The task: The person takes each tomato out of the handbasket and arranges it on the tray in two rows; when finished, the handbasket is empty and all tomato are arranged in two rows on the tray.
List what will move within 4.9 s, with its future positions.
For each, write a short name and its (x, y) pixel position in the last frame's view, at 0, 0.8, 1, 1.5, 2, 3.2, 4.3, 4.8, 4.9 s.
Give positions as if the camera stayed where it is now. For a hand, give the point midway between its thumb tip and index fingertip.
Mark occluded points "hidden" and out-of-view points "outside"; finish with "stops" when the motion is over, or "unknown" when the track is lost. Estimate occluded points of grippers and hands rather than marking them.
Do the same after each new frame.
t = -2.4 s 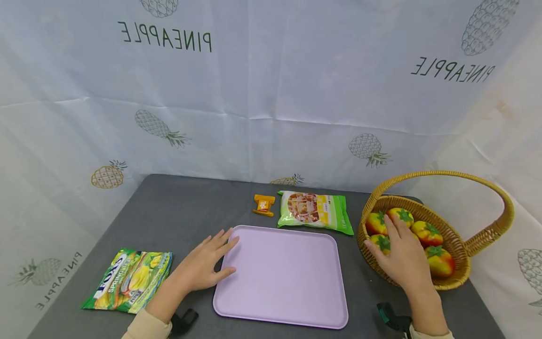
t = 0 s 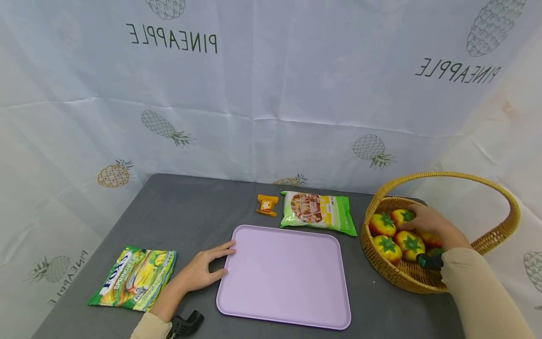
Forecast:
yellow-red toy tomato: (403, 219) (406, 215) (407, 212) (412, 213) (407, 228) (312, 242) (264, 234) stops
right hand: (406, 218) (406, 212) (408, 210) (413, 209) (408, 224) (311, 242) (262, 234) stops

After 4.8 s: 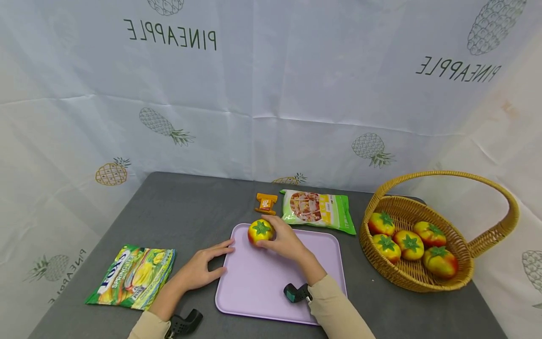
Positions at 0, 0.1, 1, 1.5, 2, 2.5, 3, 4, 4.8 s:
right hand: (257, 231) (258, 231) (263, 230) (289, 229) (332, 234) (391, 234) (419, 218) (390, 213) (382, 222)

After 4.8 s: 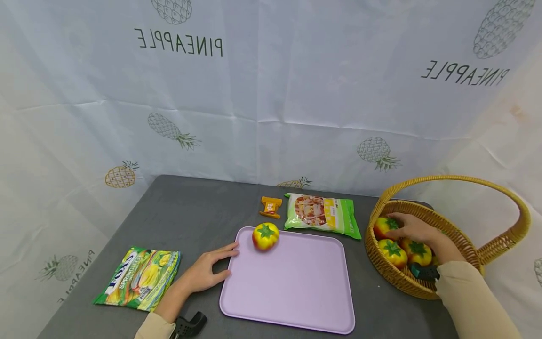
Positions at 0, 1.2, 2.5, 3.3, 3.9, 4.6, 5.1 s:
yellow-red toy tomato: (386, 228) (401, 224) (370, 243) (318, 247) (301, 241) (296, 239) (296, 239)
right hand: (388, 227) (401, 221) (372, 240) (317, 246) (299, 239) (293, 237) (293, 238)

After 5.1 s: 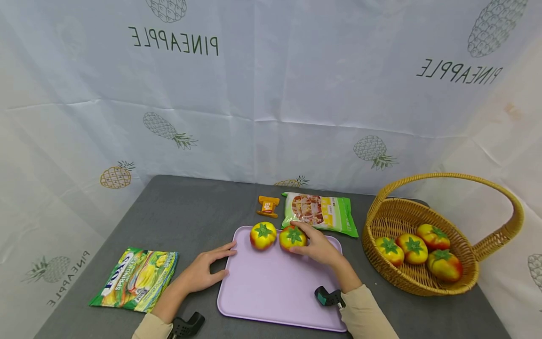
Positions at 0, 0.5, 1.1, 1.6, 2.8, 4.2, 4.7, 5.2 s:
right hand: (290, 237) (293, 236) (324, 235) (365, 234) (440, 219) (438, 230) stops

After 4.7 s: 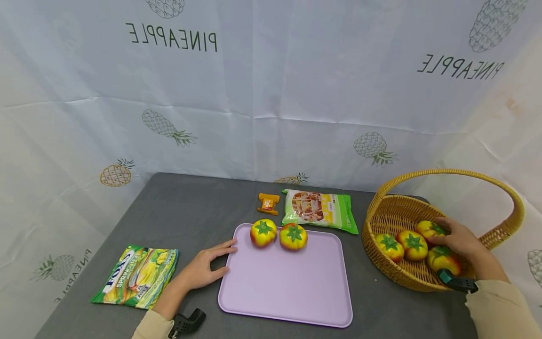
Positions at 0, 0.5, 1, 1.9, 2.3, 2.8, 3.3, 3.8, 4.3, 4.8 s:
yellow-red toy tomato: (431, 232) (430, 232) (432, 228) (428, 217) (421, 222) (397, 229) (359, 233) (334, 237) (325, 239) (321, 239)
right hand: (437, 229) (436, 230) (437, 227) (428, 216) (423, 220) (399, 227) (359, 232) (334, 238) (323, 239) (318, 238)

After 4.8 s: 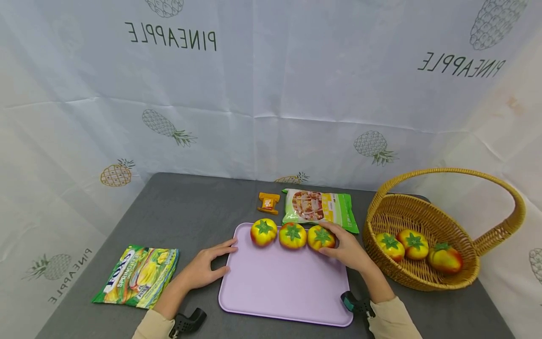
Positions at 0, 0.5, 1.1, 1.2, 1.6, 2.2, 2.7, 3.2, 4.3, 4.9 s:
right hand: (318, 238) (319, 237) (319, 237) (319, 238) (324, 239) (355, 240) (387, 235) (417, 222) (416, 238) (412, 243)

